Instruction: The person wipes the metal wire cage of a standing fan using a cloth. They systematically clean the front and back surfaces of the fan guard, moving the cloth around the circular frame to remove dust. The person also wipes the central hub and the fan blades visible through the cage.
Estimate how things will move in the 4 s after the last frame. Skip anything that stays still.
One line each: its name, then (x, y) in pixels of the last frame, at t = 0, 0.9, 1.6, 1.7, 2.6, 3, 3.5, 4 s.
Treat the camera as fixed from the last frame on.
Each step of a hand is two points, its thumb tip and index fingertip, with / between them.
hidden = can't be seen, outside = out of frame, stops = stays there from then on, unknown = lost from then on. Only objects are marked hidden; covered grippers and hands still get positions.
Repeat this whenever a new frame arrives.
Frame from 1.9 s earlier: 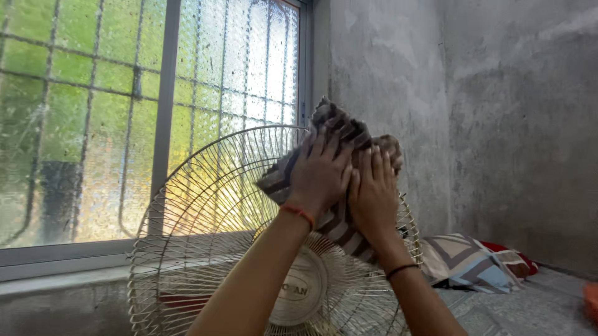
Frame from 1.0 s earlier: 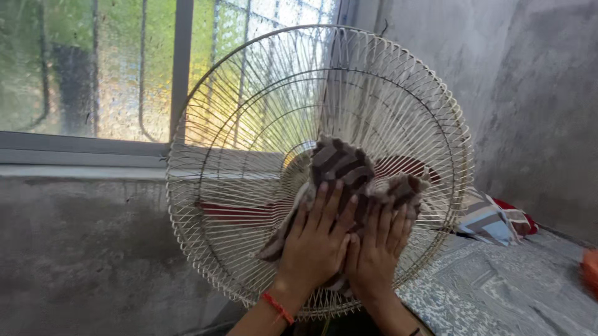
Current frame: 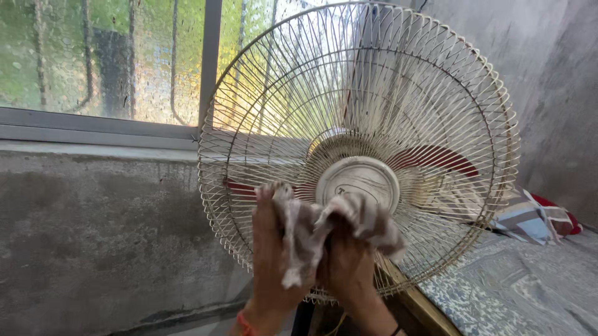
brown chevron-patterned cloth: (327, 229) (345, 60) (336, 59) (337, 62) (324, 100) (376, 98) (362, 110) (333, 194)
left hand: (316, 230)/(319, 209) outside/(327, 4) (341, 41)/outside (348, 37)/outside (327, 103)/(320, 58) (370, 107)/(351, 54) (388, 86)/(385, 43) (345, 209)/(342, 169)
right hand: (320, 233)/(329, 215) outside/(364, 20) (360, 29)/outside (364, 26)/(381, 1) (340, 95)/(357, 58) (403, 90)/(440, 48) (393, 85)/(404, 50) (348, 211)/(362, 175)

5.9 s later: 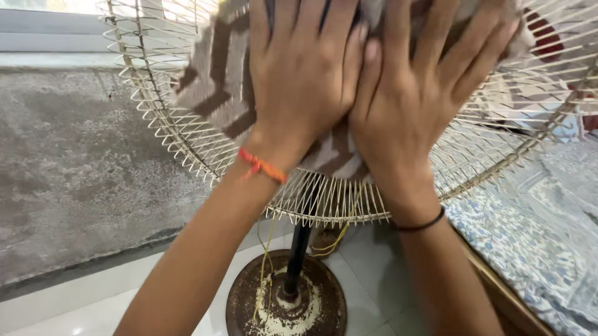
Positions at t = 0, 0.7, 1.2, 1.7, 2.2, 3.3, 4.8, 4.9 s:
brown chevron-patterned cloth: (341, 65) (345, 93) (342, 94) (325, 147) (336, 83) (361, 49) (397, 18) (382, 42)
left hand: (355, 47)/outside (366, 100)/(340, 35) (357, 72)/(352, 22) (338, 160)/(328, 122) unknown
right hand: (377, 40)/outside (368, 95)/(417, 43) (376, 73)/(409, 27) (342, 156)/(375, 118) (386, 62)/(408, 16) (387, 29)/outside outside (389, 28)/outside

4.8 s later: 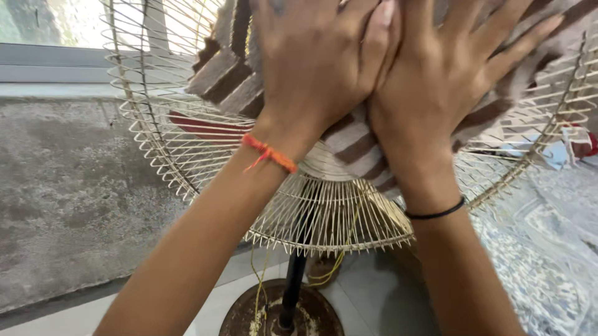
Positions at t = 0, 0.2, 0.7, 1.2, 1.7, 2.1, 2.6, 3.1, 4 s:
brown chevron-patterned cloth: (374, 56) (360, 76) (370, 59) (358, 14) (338, 126) outside (384, 20) (327, 144) outside
left hand: (381, 16)/outside (355, 63)/outside (356, 75)/(355, 6) outside (326, 156)/(315, 103) outside (368, 35)/outside (316, 182)/(313, 146) (380, 22)/outside
right hand: (394, 14)/outside (367, 64)/(392, 11) (385, 65)/(417, 5) outside (327, 156)/(356, 115) outside (387, 26)/outside (323, 177)/(348, 141) (390, 26)/outside

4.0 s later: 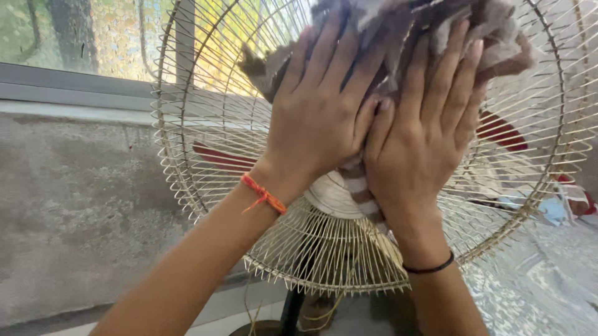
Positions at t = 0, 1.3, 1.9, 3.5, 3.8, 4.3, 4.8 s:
brown chevron-patterned cloth: (383, 75) (358, 114) (338, 185) (377, 57) (362, 65) (318, 206) (428, 47)
left hand: (383, 94)/(379, 32) (351, 142)/(350, 101) (341, 210)/(340, 172) unknown
right hand: (390, 97)/(427, 43) (356, 150)/(384, 110) (325, 228)/(353, 187) (383, 49)/outside (376, 81)/(411, 28) (319, 237)/(338, 201) (439, 29)/outside

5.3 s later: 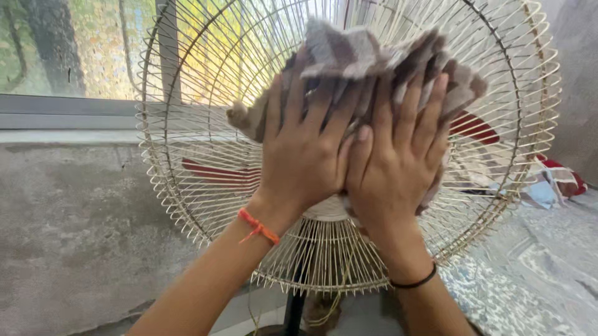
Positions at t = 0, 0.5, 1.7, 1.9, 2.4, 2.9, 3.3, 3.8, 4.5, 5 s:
brown chevron-patterned cloth: (364, 103) (308, 213) (305, 207) (306, 221) (366, 54) (316, 167) (302, 238) (333, 137) (304, 211) outside
left hand: (360, 131)/(358, 82) (308, 227)/(304, 194) (305, 242)/(295, 206) (316, 246)/(298, 198) (375, 57)/outside (309, 210)/(306, 174) (302, 284)/(293, 239) (334, 153)/(339, 111) (312, 233)/(307, 198) outside
right hand: (367, 129)/(388, 81) (325, 234)/(332, 195) (306, 241)/(327, 206) (323, 239)/(336, 201) (390, 30)/outside (320, 190)/(333, 152) (314, 265)/(323, 235) (347, 137)/(360, 105) (319, 231)/(333, 198) outside

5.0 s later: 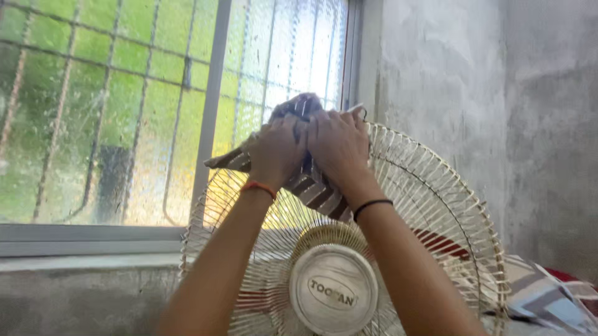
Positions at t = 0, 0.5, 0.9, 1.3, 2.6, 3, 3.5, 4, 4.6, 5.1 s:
brown chevron-patterned cloth: (304, 154) (304, 150) (313, 201) (373, 168) (306, 136) (306, 139) (304, 158) (291, 130) (288, 129) (305, 169)
left hand: (306, 123)/(295, 117) (306, 155)/(295, 122) (318, 226)/(310, 188) (389, 160)/(382, 135) (316, 93)/(298, 108) (316, 94)/(294, 105) (312, 169)/(303, 131) (293, 96)/(278, 104) (289, 96)/(286, 112) (306, 155)/(297, 124)
right hand: (314, 117)/(317, 124) (311, 154)/(326, 127) (329, 214)/(338, 190) (399, 153)/(407, 147) (322, 84)/(327, 116) (325, 89)/(327, 103) (316, 173)/(320, 140) (305, 95)/(316, 111) (299, 90)/(315, 102) (315, 160)/(319, 123)

